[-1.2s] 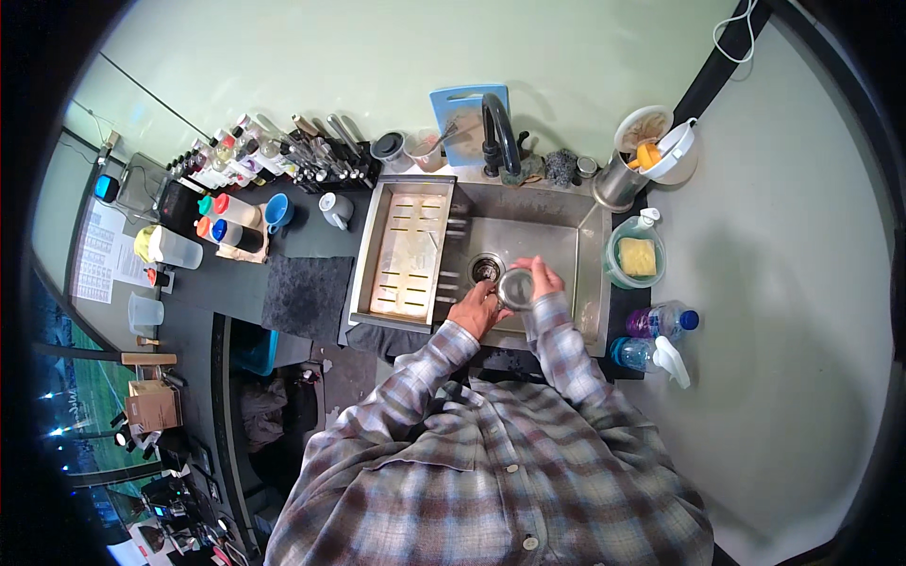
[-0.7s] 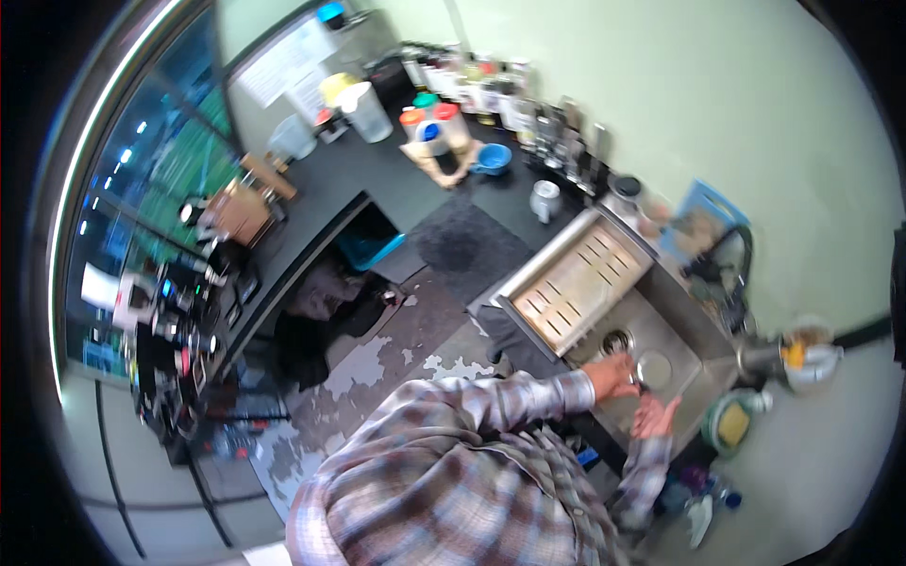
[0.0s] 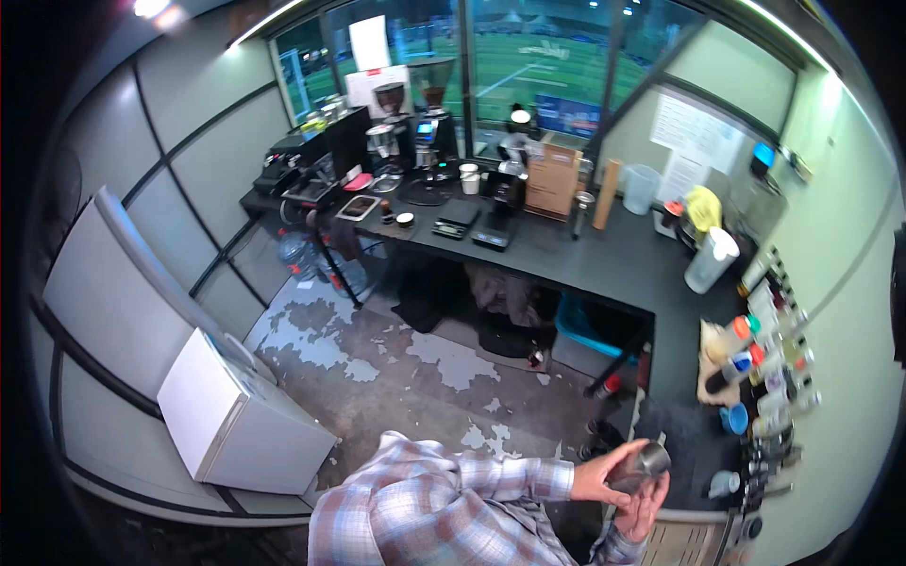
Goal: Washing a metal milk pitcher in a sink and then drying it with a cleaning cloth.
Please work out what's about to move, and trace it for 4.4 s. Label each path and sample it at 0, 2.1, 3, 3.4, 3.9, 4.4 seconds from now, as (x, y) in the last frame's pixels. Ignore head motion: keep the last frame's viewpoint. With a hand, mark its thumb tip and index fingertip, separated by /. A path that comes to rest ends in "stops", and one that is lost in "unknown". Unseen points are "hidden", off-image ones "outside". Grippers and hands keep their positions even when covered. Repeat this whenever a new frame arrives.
stainless steel milk pitcher: (638, 468) (544, 352) (562, 345) (565, 322) (535, 321) (573, 330)
dark gray cloth: (682, 444) (682, 444) (665, 421) (694, 383) (704, 432) (654, 390)
left hand: (628, 498)/(644, 441) (526, 355)/(545, 349) (559, 357)/(568, 333) (551, 333)/(562, 308) (521, 323)/(536, 312) (560, 340)/(574, 312)
right hand: (646, 504)/(664, 469) (610, 418)/(604, 397) (698, 452)/(710, 436) (710, 444)/(713, 414) (717, 465)/(724, 444) (649, 431)/(648, 399)

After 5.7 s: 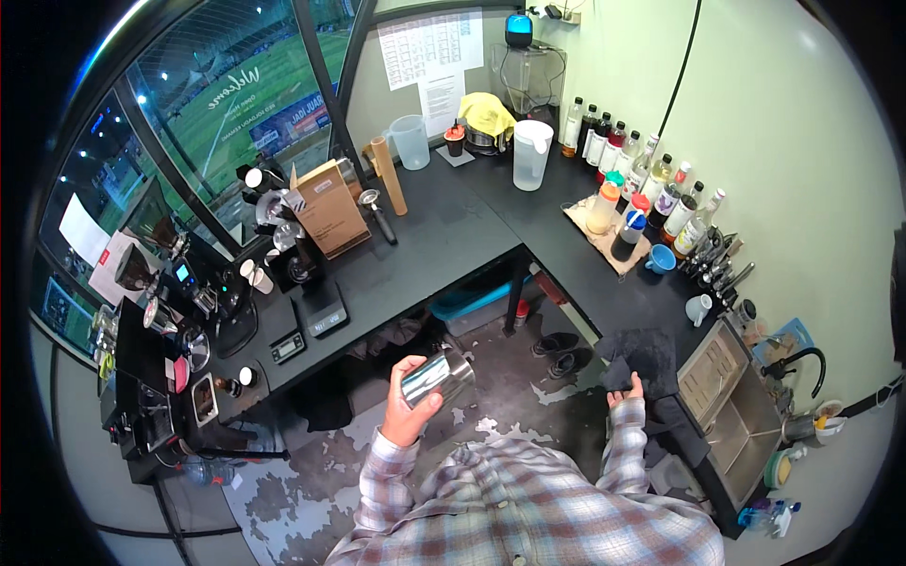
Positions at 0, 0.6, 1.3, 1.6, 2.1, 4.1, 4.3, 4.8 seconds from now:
stainless steel milk pitcher: (436, 379) (400, 333) (425, 272) (408, 282) (417, 279) (389, 315) (369, 313) (394, 273)
dark gray cloth: (637, 359) (669, 297) (606, 310) (609, 321) (620, 319) (626, 314) (626, 314) hidden
left hand: (440, 399)/(418, 361) (389, 339)/(382, 314) (415, 272)/(414, 256) (398, 285)/(400, 265) (404, 282)/(407, 262) (373, 322)/(386, 302) (356, 321)/(361, 305) (384, 274)/(375, 277)
right hand: (638, 369)/(628, 372) (685, 303)/(681, 295) (613, 333)/(620, 324) (625, 326)/(639, 316) (619, 354)/(630, 348) (526, 304)/(529, 295) (501, 206)/(501, 210) (504, 129)/(508, 136)

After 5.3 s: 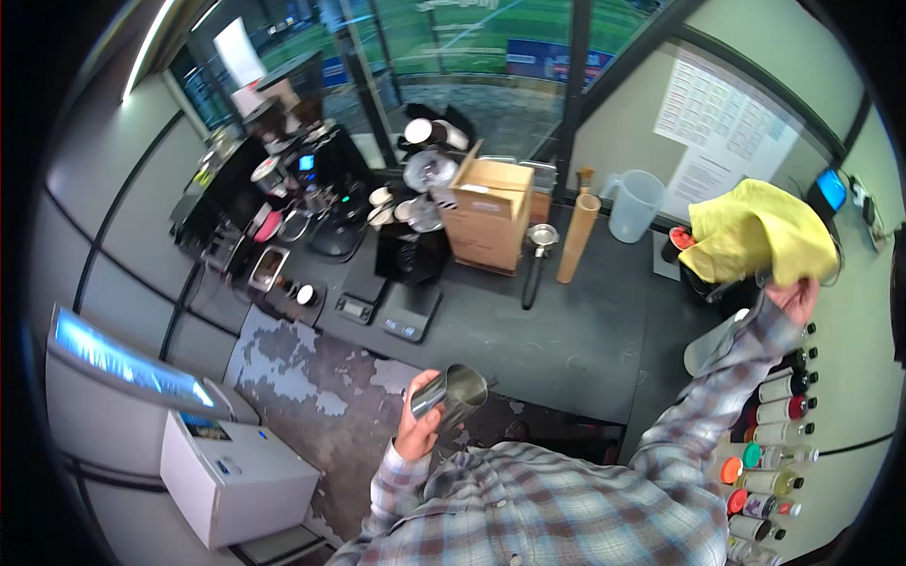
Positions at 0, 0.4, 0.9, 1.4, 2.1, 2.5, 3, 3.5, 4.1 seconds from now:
stainless steel milk pitcher: (450, 396) (347, 447) (270, 500) (224, 441) (187, 381) (166, 376) (165, 348) (151, 322) (135, 321)
yellow cleaning cloth: (759, 235) (442, 487) (269, 539) (205, 474) (170, 384) (144, 376) (149, 359) (132, 322) (122, 323)
left hand: (434, 411)/(434, 371) (339, 469)/(332, 423) (278, 505)/(263, 499) (286, 459)/(285, 448) (186, 395)/(177, 399) (175, 393)/(170, 390) (180, 377)/(187, 367) (152, 332)/(151, 331) (141, 345)/(145, 341)
right hand: (814, 281)/(803, 242) (469, 395)/(468, 386) (264, 472)/(266, 462) (216, 426)/(216, 415) (207, 391)/(205, 388) (171, 391)/(157, 379) (156, 354)/(154, 334) (149, 334)/(146, 314) (123, 321)/(128, 324)

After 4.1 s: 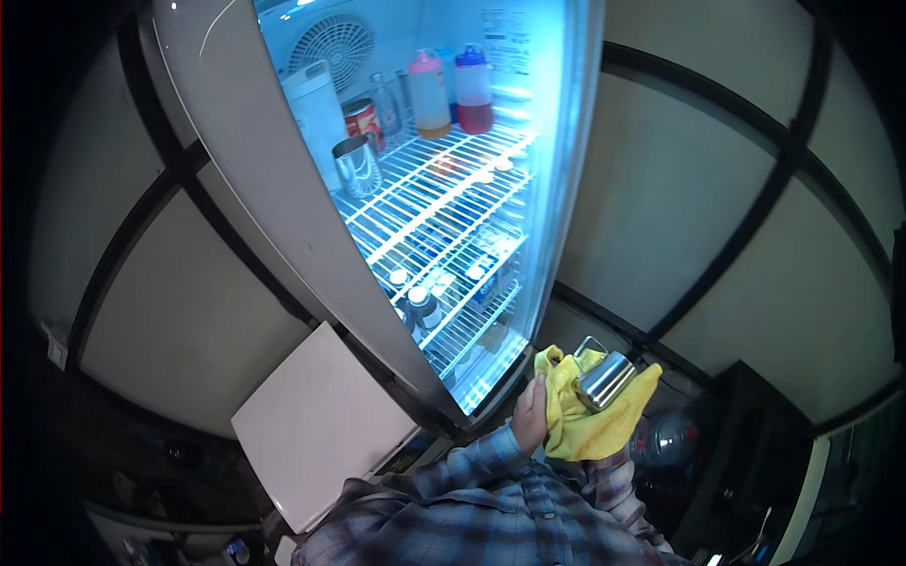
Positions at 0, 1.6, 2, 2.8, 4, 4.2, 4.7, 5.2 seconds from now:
stainless steel milk pitcher: (604, 381) (545, 294) (550, 302) (574, 339) (522, 371) (510, 379) (508, 422) (498, 427)
yellow cleaning cloth: (587, 410) (583, 304) (593, 311) (592, 328) (554, 355) (553, 354) (515, 382) (540, 383)
left hand: (544, 380)/(558, 377) (574, 296)/(513, 302) (565, 317)/(520, 297) (572, 338)/(551, 334) (514, 382)/(493, 364) (470, 374)/(494, 357) (453, 415)/(475, 400) (441, 422)/(470, 407)
right hand: (601, 379)/(598, 346) (577, 316)/(551, 300) (584, 316)/(552, 301) (599, 367)/(574, 345) (545, 376)/(530, 362) (540, 392)/(521, 369) (546, 400)/(514, 382) (579, 334)/(531, 353)

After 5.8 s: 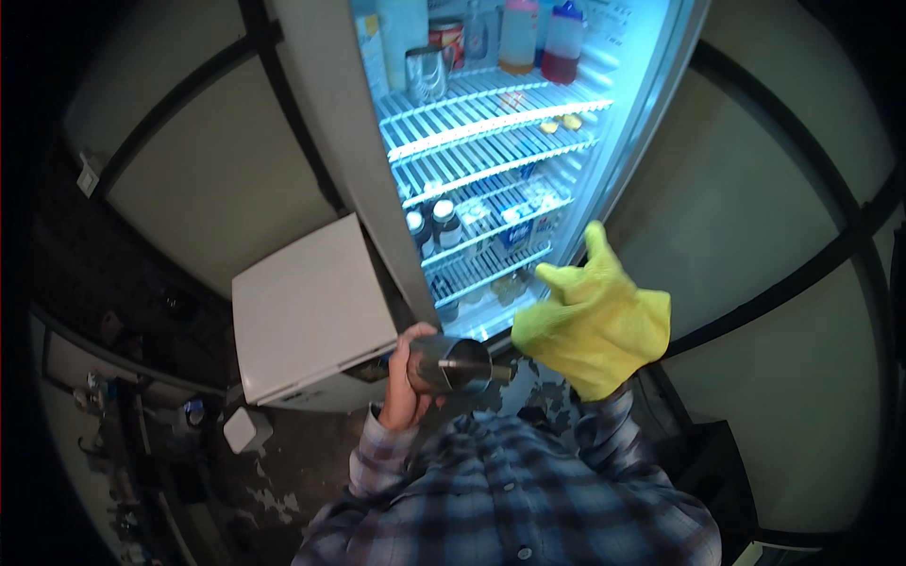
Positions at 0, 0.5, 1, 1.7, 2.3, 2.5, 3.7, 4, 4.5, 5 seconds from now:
stainless steel milk pitcher: (450, 365) (479, 377) (458, 356) (487, 378) (557, 333) (517, 359) (392, 419) (325, 482) (304, 518) (204, 540)
yellow cleaning cloth: (595, 321) (492, 336) (528, 361) (519, 386) (510, 349) (469, 347) (366, 458) (315, 525) (296, 562) (194, 517)
left hand: (397, 336)/(433, 332) (453, 356)/(449, 339) (425, 351)/(422, 331) (473, 380)/(456, 337) (443, 348)/(441, 330) (469, 356)/(468, 334) (350, 498)/(345, 495) (314, 557)/outside outside (206, 533)/(180, 540)
right hand: (533, 335)/(517, 314) (475, 365)/(464, 338) (500, 373)/(493, 352) (490, 426)/(469, 407) (537, 305)/(505, 307) (510, 300)/(480, 313) (350, 409)/(356, 438) (289, 474)/(301, 501) (273, 522)/(284, 532) (196, 525)/(198, 527)

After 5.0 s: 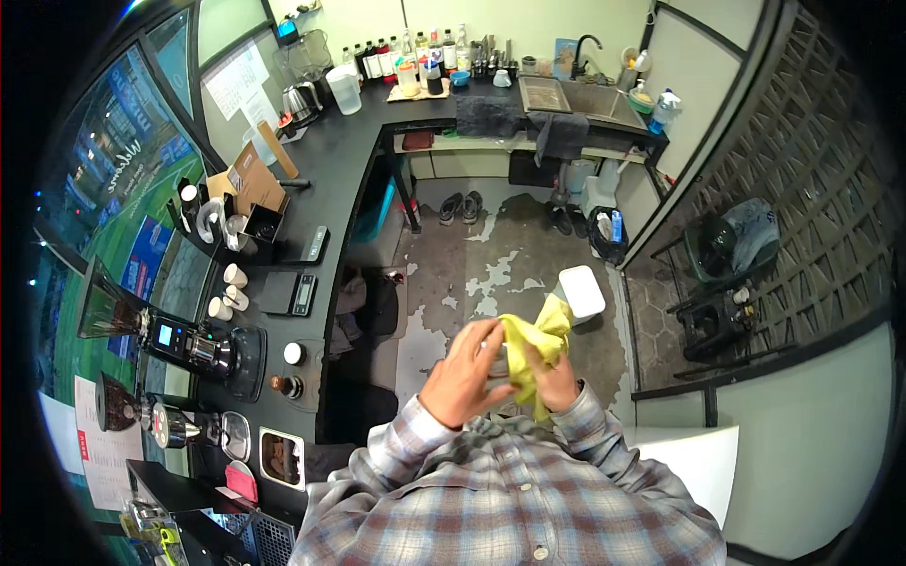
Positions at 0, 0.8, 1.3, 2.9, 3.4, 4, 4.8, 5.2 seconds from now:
stainless steel milk pitcher: (497, 365) (481, 148) (480, 100) (401, 78) (469, 77) (517, 253) (441, 455) (451, 528)
yellow cleaning cloth: (535, 350) (563, 153) (504, 127) (431, 41) (439, 88) (488, 204) (391, 449) (416, 524)
left hand: (510, 393)/(507, 325) (494, 170)/(480, 135) (493, 111)/(468, 83) (424, 71)/(384, 86) (462, 72)/(449, 74) (500, 222)/(507, 259) (439, 437)/(452, 473) (446, 502)/(439, 551)
right hand: (523, 350)/(517, 335) (594, 145)/(568, 141) (507, 121)/(500, 120) (445, 29)/(413, 42) (442, 72)/(444, 80) (517, 190)/(505, 227) (451, 421)/(426, 463) (446, 502)/(458, 517)

